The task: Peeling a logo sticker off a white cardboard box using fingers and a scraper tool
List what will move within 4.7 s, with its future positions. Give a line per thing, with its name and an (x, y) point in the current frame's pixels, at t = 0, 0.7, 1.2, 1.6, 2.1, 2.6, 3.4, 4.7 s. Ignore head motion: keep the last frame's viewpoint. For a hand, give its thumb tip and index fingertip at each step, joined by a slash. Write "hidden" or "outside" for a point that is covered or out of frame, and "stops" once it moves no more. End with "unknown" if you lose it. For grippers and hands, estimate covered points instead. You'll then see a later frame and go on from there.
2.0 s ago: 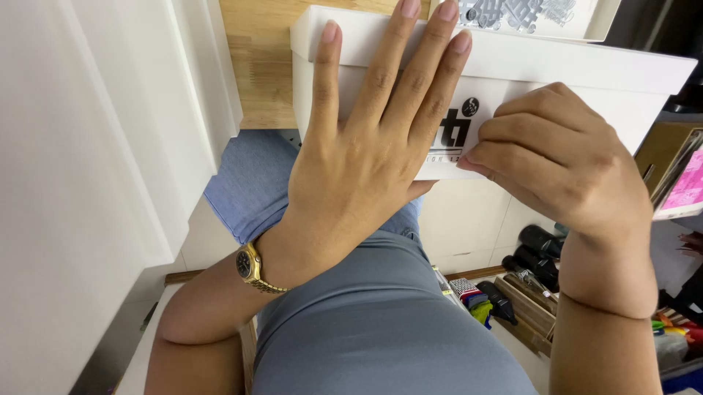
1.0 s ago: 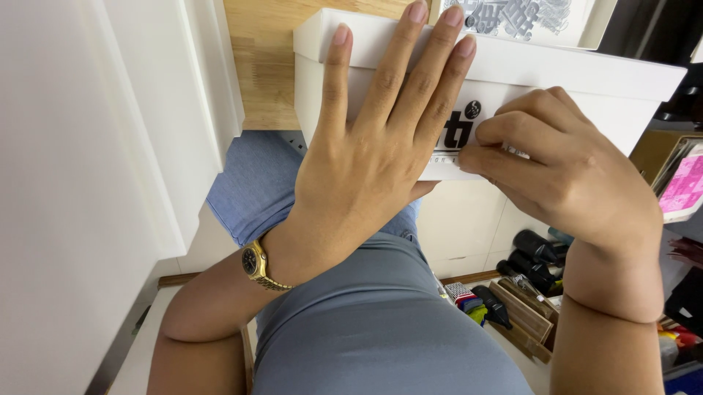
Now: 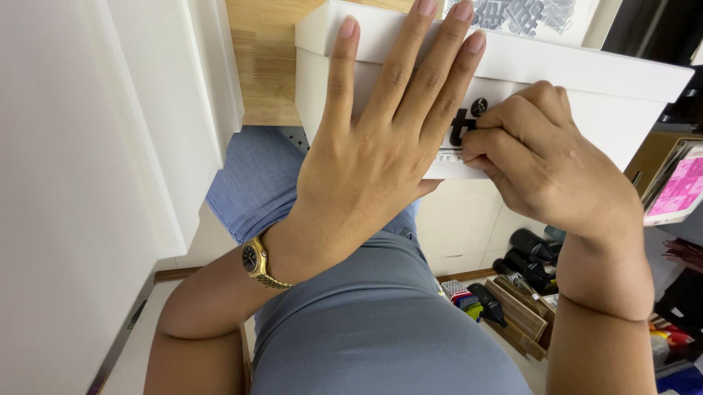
white cardboard box with lid: (488, 93) (481, 97) (483, 96) (486, 95) (509, 89) (536, 99) (546, 86) (544, 82)
left hand: (428, 160)/(481, 31) (428, 162)/(480, 36) (428, 165)/(479, 36) (426, 164)/(479, 36) (457, 149)/(433, 169) (474, 130)/(469, 151) (468, 130)/(451, 136) (470, 129)/(445, 139)
right hand: (471, 137)/(471, 144) (474, 130)/(472, 145) (480, 129)/(471, 141) (485, 127)/(474, 142) (476, 126)/(474, 136) (545, 147)/(536, 140) (595, 144)/(594, 132) (593, 140)/(591, 128)

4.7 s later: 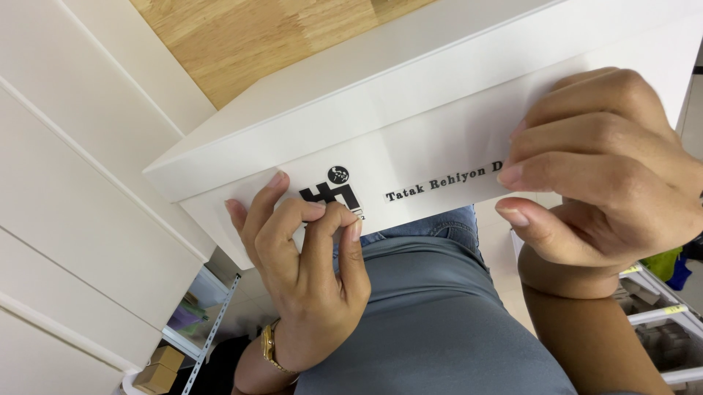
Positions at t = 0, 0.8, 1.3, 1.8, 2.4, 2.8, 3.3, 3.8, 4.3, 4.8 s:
"Tatak Rehiyon Dose" text sticker: (453, 180) (453, 180) (453, 180) (453, 180) (442, 192) (497, 154) (507, 142) stops
left hand: (345, 228)/(352, 221) (343, 229)/(349, 222) (341, 228)/(350, 223) (343, 230)/(352, 226) (361, 234)/(351, 217) (349, 226)/(354, 225) stops
right hand: (503, 205)/(511, 176) (501, 199)/(508, 175) (530, 226)/(524, 196) unknown

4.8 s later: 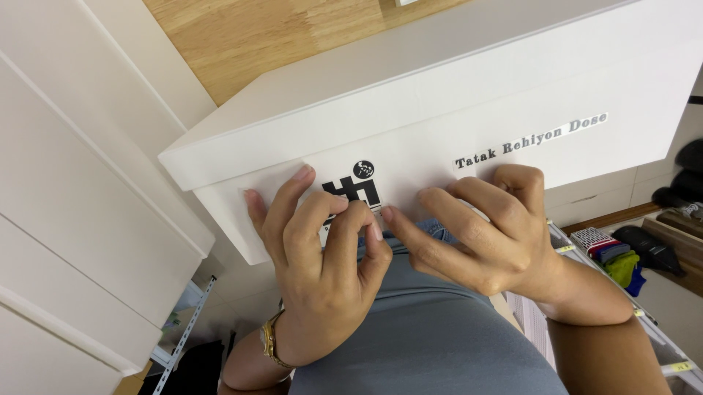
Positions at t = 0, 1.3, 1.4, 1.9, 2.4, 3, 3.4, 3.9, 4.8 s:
right hand: (411, 231)/(386, 210) (425, 221)/(400, 212) (424, 220)/(401, 213) (419, 218)/(402, 212) (423, 223)/(400, 213) (422, 223)/(401, 212) (423, 226)/(398, 212) (412, 232)/(384, 214) (419, 233)/(385, 216)

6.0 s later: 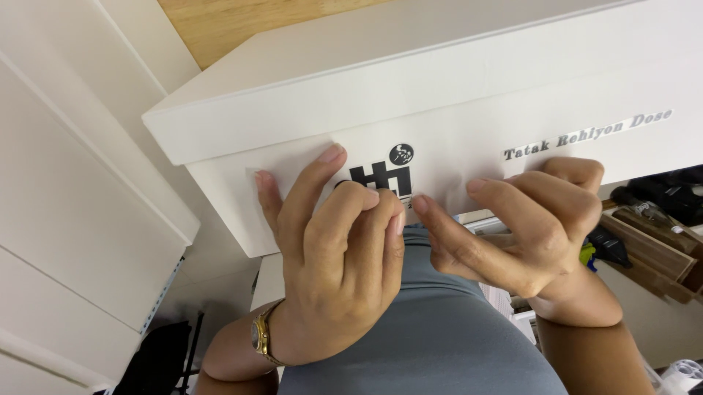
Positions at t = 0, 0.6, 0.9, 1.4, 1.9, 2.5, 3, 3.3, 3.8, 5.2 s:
white cardboard box with lid: (456, 115) (449, 116) (447, 115) (447, 117) (451, 116) (451, 116) (416, 144) (400, 156) stops
left hand: (390, 217)/(393, 208) (389, 211)/(393, 206) (390, 210)/(394, 206) (389, 211)/(393, 206) (389, 212)/(391, 208) (393, 206)/(392, 212) (399, 257)/(360, 174) (403, 262)/(338, 139) stops
right hand: (444, 208)/(417, 201) (445, 217)/(420, 200) (439, 221)/(417, 202) (437, 237)/(424, 206) (436, 214)/(416, 200) (444, 202)/(440, 197) (416, 199)/(401, 195) (411, 201)/(405, 201) (410, 196)/(410, 203) (406, 207)/(414, 206)

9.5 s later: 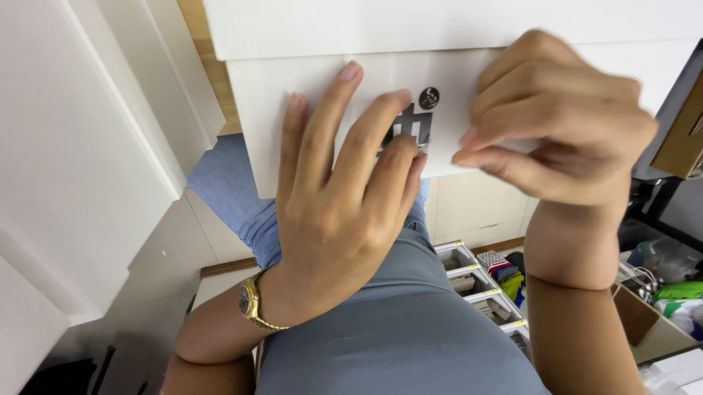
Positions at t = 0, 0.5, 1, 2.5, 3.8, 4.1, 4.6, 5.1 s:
white cardboard box with lid: (453, 82) (460, 81) (461, 78) (456, 75) (452, 50) (455, 51) (462, 50) (464, 48)
left hand: (417, 143)/(399, 166) (413, 141)/(403, 152) (414, 147)/(401, 156) (417, 157)/(415, 168) (394, 177)/(422, 170) (406, 172)/(419, 173) (432, 138)/(414, 143) (421, 139)/(416, 162)
right hand: (457, 153)/(461, 143) (520, 150)/(519, 152) (525, 140)/(503, 138) (463, 128)/(441, 135) (445, 129)/(430, 148) (442, 130)/(431, 150) (447, 129)/(436, 148) (448, 131)/(440, 143)

